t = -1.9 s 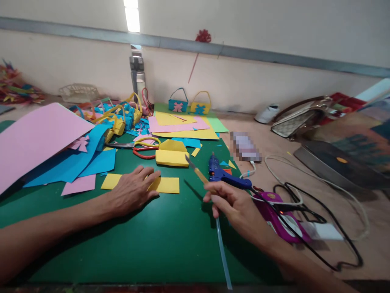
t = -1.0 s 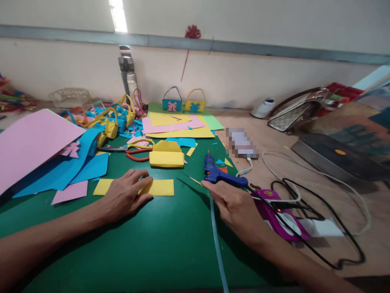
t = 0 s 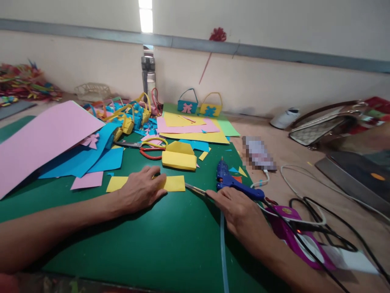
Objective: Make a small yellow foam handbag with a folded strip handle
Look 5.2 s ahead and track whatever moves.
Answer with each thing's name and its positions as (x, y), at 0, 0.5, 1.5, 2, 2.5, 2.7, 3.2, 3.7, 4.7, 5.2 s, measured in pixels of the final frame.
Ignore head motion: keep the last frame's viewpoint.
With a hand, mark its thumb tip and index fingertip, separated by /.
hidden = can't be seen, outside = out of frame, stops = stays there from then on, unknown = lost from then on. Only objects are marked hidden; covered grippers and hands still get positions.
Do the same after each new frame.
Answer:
craft knife: (206, 195) (203, 195) (200, 196) (196, 198) (174, 195) (182, 193) (184, 195) (185, 194) (167, 202) (148, 206)
yellow foam strip: (166, 184) (165, 186) (161, 186) (161, 186) (161, 186) (163, 184) (149, 185) (159, 190) stops
left hand: (163, 188)/(163, 179) (162, 181)/(170, 183) (164, 181)/(171, 182) (162, 181)/(170, 181) (163, 180)/(171, 181) (161, 181)/(170, 182) (150, 177)/(157, 179) (156, 185)/(165, 185) (157, 185)/(166, 183) (157, 185)/(166, 182)
right hand: (223, 201)/(205, 193) (229, 205)/(205, 193) (230, 204)/(205, 196) (224, 202)/(200, 194) (200, 199)/(179, 193) (208, 195)/(186, 189) (210, 198)/(187, 191) (211, 194)/(189, 190) (195, 203)/(172, 199) (177, 209)/(154, 203)

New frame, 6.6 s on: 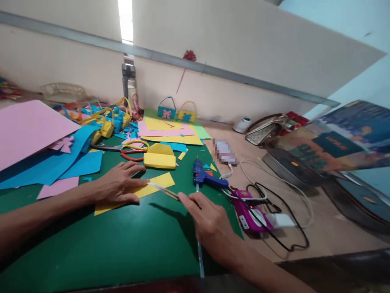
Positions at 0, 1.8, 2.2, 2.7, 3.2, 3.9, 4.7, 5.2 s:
craft knife: (175, 196) (220, 211) stops
yellow foam strip: (140, 191) (150, 181) (150, 182) (153, 186) (153, 184) (154, 178) (155, 178) (151, 177)
left hand: (140, 199)/(151, 183) (146, 185)/(150, 186) (149, 187)/(149, 187) (147, 188)/(146, 186) (147, 186)/(146, 182) (146, 179)/(145, 177) (149, 182)/(143, 180) (139, 170)/(139, 175)

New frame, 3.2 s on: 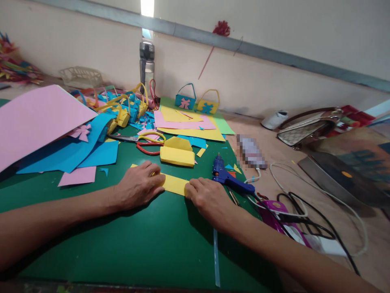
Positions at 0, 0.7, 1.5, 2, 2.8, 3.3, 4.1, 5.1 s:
yellow foam strip: (169, 183) (170, 176) (171, 177) (169, 177) (162, 204) (172, 187) (174, 189) (164, 200)
left hand: (163, 185)/(162, 180) (162, 177)/(160, 175) (165, 180)/(158, 178) (157, 169)/(156, 174) (152, 200)/(145, 198) (145, 198)/(148, 200) (148, 198)/(150, 196) (152, 188)/(150, 188)
right hand: (194, 192)/(190, 193) (197, 178)/(192, 182) (196, 183)/(192, 185) (191, 180)/(188, 171) (190, 196)/(189, 201) (204, 200)/(197, 204) (207, 196)/(203, 203) (200, 188)/(198, 184)

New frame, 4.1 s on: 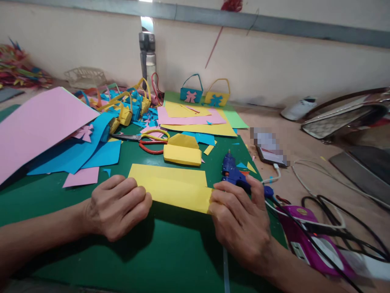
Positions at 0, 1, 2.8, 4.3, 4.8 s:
yellow foam strip: (175, 193) (165, 204) (163, 195) (164, 204) (165, 203)
left hand: (147, 203)/(150, 201) (152, 191)/(151, 190) (144, 189)/(153, 188) (153, 214)/(158, 206) (157, 203)/(154, 213)
right hand: (214, 202)/(209, 210) (207, 192)/(203, 187) (196, 198)/(193, 185) (187, 210)/(188, 220) (195, 207)/(196, 217)

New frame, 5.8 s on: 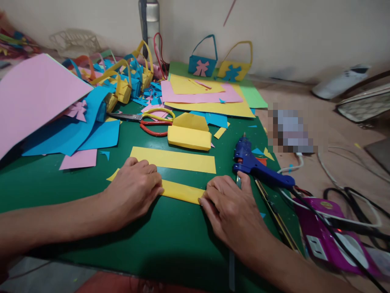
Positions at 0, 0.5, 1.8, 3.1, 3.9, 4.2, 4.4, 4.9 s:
yellow foam strip: (170, 190) (169, 188) (170, 188) (167, 186) (165, 188) (167, 189) (173, 193) (176, 196)
left hand: (162, 183)/(155, 191) (161, 182)/(153, 191) (162, 181)/(154, 189) (157, 184)/(165, 191) (156, 187)/(166, 193) (155, 186)/(165, 193) (162, 188)/(169, 191) (174, 192)/(175, 198)
right hand: (205, 192)/(205, 202) (205, 191)/(205, 201) (209, 194)/(207, 203) (193, 203)/(172, 189) (224, 214)/(206, 202) (231, 217)/(212, 203) (245, 206)/(221, 193) (182, 195)/(184, 197)

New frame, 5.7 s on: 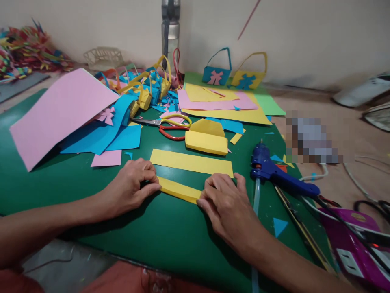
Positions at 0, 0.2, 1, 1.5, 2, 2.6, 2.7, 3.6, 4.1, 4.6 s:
yellow foam strip: (180, 191) (179, 190) (179, 190) (179, 190) (180, 191) (187, 191) (189, 192) (186, 192) (195, 198) (200, 200)
left hand: (160, 181)/(153, 190) (157, 179)/(152, 187) (158, 178)/(152, 185) (159, 180)/(153, 184) (158, 178)/(152, 186) (163, 188)/(189, 193) (165, 191)/(193, 198) (123, 178)/(149, 179) (184, 217)/(185, 205) (189, 225)/(197, 203)
right hand: (201, 194)/(204, 202) (204, 194)/(205, 203) (203, 193)/(205, 204) (203, 193)/(204, 203) (203, 193)/(204, 203) (202, 195)/(203, 200) (202, 196)/(203, 201) (203, 194)/(204, 201) (209, 194)/(210, 199) (236, 223)/(221, 208)

